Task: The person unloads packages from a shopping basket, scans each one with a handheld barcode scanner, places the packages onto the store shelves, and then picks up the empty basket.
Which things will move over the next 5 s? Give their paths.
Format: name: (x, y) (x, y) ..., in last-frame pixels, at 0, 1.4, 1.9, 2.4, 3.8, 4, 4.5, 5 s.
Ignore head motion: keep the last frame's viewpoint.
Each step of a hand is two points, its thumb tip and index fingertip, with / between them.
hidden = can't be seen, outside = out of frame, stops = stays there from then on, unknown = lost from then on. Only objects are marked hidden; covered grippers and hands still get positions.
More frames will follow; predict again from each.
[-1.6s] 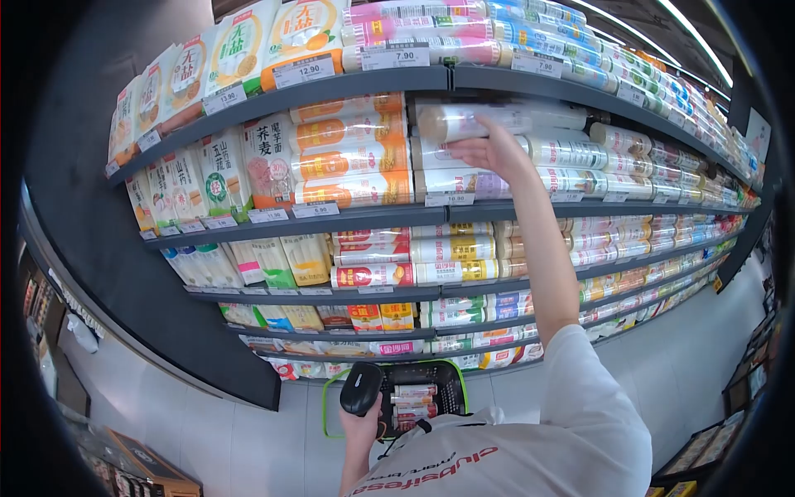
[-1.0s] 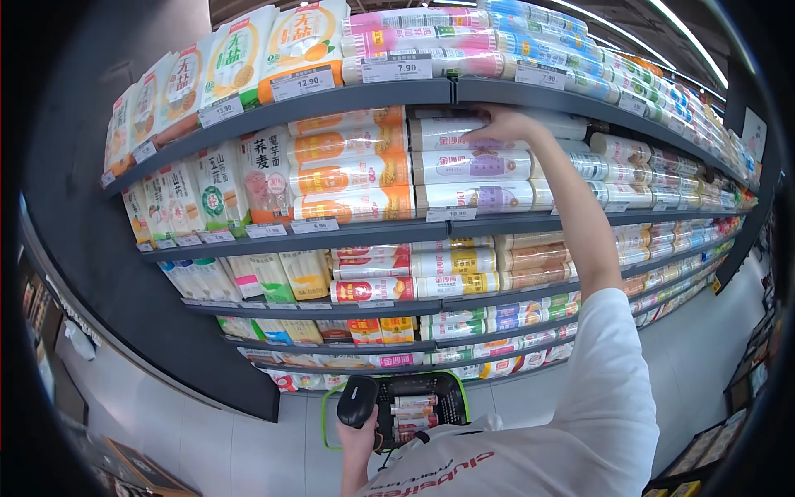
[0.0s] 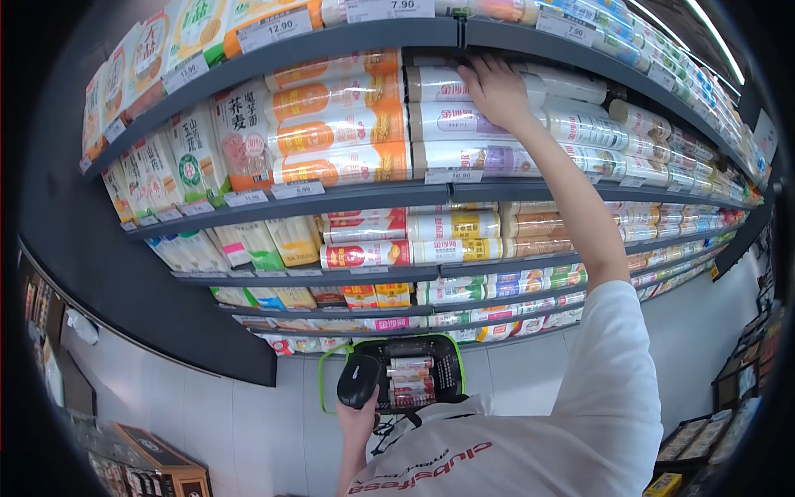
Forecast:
black handheld barcode scanner: (358, 380) (376, 460) (401, 429) (398, 427) (395, 445) (377, 458) (366, 433) (387, 408)
red and white noodle pack: (411, 385) (411, 385) (411, 385) (410, 385) (424, 375) (430, 379) (424, 343) (430, 329)
left hand: (376, 387)/(371, 385) (381, 467)/(376, 467) (401, 438)/(396, 433) (398, 435)/(391, 428) (398, 454)/(389, 448) (383, 465)/(376, 462) (384, 443)/(371, 432) (406, 421)/(396, 409)
right hand: (464, 76)/(470, 60) (509, 432)/(517, 436) (418, 378)/(421, 374) (400, 390)/(396, 378) (414, 363)/(407, 355) (424, 352)/(400, 364) (431, 337)/(399, 330) (434, 341)/(403, 317)

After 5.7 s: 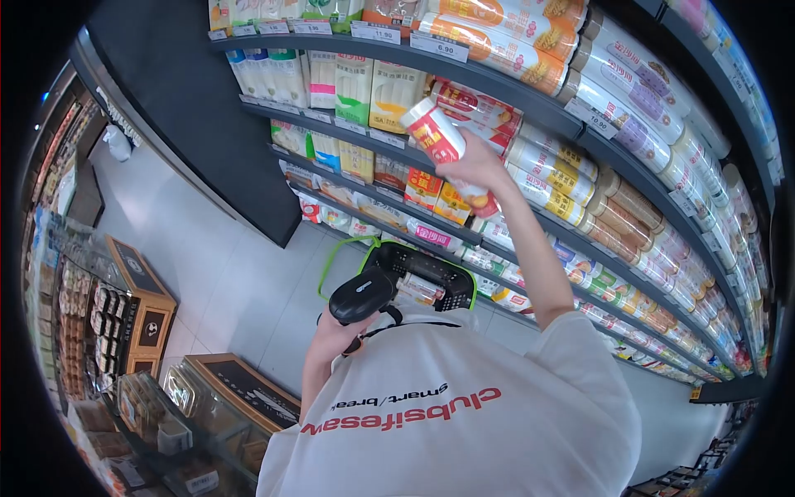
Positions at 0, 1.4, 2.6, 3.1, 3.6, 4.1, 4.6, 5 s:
black handheld barcode scanner: (361, 296) (311, 302) (372, 333) (390, 347) (384, 345) (384, 344) (360, 336) (353, 319)
red and white noodle pack: (450, 155) (454, 122) (463, 125) stops
red and white noodle pack: (404, 315) (404, 315) (404, 315) (404, 315) (407, 317) (413, 309) (427, 269) (430, 281)
left hand: (376, 317)/(370, 300) (325, 314)/(321, 314) (372, 342)/(366, 338) (384, 353)/(382, 347) (381, 352)/(378, 343) (379, 353)/(377, 343) (359, 347)/(355, 338) (357, 335)/(354, 325)
right hand: (440, 167)/(449, 133) (453, 132)/(465, 109) (475, 358)/(484, 361) (424, 310)/(426, 312) (406, 318)/(407, 309) (411, 312)/(414, 310) (430, 266)/(412, 268) (430, 260)/(420, 264)

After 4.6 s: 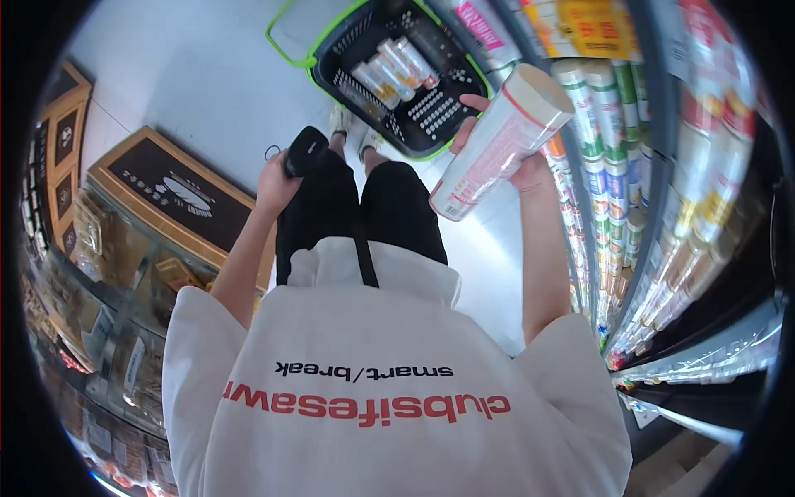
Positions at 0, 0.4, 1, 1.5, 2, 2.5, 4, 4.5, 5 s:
black handheld barcode scanner: (304, 152) (300, 263) (432, 346) (416, 357) (298, 341) (246, 332) (299, 161) (346, 149) (364, 146)
red and white noodle pack: (499, 143) (515, 227) (683, 294) (690, 294) hidden hidden hidden hidden hidden
left hand: (299, 172)/(294, 153) (308, 305)/(301, 269) (421, 380)/(422, 350) (412, 387)/(409, 358) (324, 373)/(314, 339) (285, 372)/(270, 335) (297, 188)/(290, 171) (332, 164)/(331, 155) (354, 155)/(356, 143)
right hand: (517, 158)/(460, 103) (550, 190)/(508, 151) (731, 308)/(723, 217) (729, 326)/(740, 235) unknown

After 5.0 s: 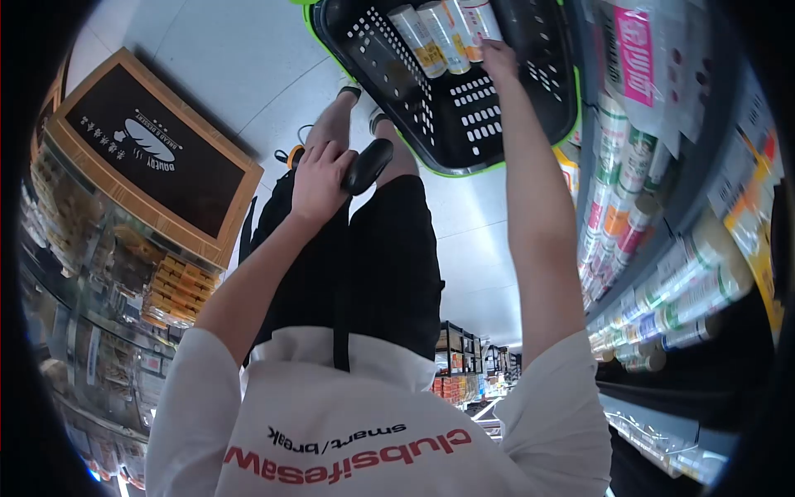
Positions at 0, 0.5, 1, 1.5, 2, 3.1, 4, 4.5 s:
black handheld barcode scanner: (366, 166) (342, 151) (341, 147) (346, 153) (344, 222) outside hidden hidden
red and white noodle pack: (482, 21) (483, 24) (469, 41) (454, 61) (529, 349) outside hidden hidden
left hand: (346, 176)/(354, 158) (328, 160)/(331, 135) (326, 154)/(331, 132) (330, 162)/(334, 139) (322, 238)/(326, 213) outside unknown
right hand: (480, 44)/(481, 44) (469, 45)/(501, 37) (460, 49)/(486, 27) (443, 59)/(448, 45) (552, 389)/(529, 321) unknown

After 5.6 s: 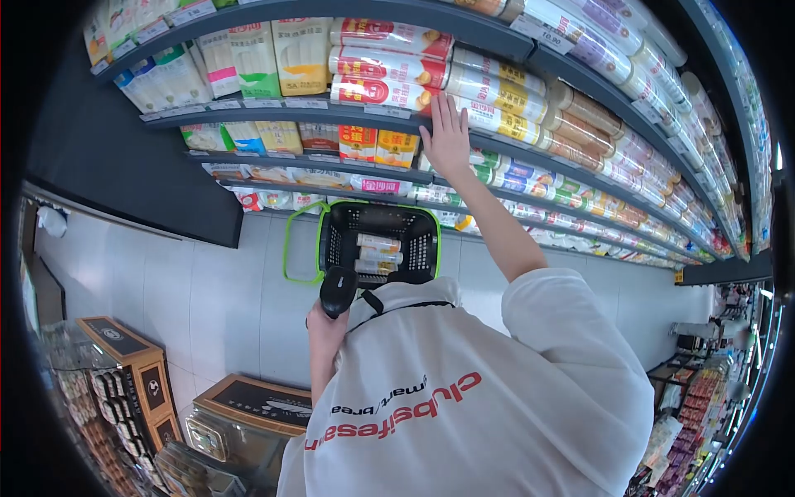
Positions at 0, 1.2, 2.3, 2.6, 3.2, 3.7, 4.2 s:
black handheld barcode scanner: (338, 291) (356, 285) (369, 304) (367, 301) (376, 305) (340, 318) (398, 294)
orange and white noodle pack: (379, 244) (379, 244) (375, 243) (373, 243) (370, 249) (375, 230) (441, 213)
left hand: (344, 307)/(336, 302) (361, 298)/(354, 293) (367, 308)/(362, 300) (365, 305)/(360, 297) (373, 316)/(368, 307) (345, 330)/(338, 322) (402, 319)/(394, 310)
right hand: (423, 129)/(437, 99) (473, 103)/(501, 84) (382, 249)/(381, 236) (380, 249)/(380, 237) (388, 254)/(385, 261) (386, 249)/(372, 241) (431, 234)/(419, 210)

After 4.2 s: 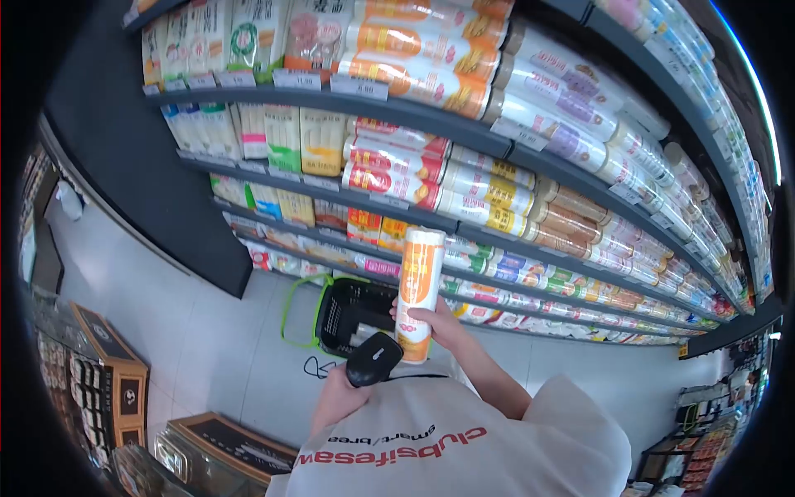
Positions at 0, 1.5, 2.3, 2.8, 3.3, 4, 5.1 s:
black handheld barcode scanner: (374, 359) (333, 349) (323, 348) (316, 365) (329, 369) (342, 368) (359, 375)
orange and white noodle pack: (417, 294) (488, 160) (486, 149) (490, 147) (483, 142) hidden hidden
left hand: (374, 381)/(369, 372) (341, 366)/(335, 358) (330, 362)/(325, 355) (325, 376)/(312, 377) (337, 377)/(321, 376) (343, 380)/(336, 370) (356, 377)/(352, 373)
right hand: (409, 312)/(402, 290) (492, 157)/(506, 145) (467, 133)/(473, 114) (476, 145)/(473, 125) (482, 149)/(475, 125) (427, 231)/(418, 219) (374, 337)/(375, 324)

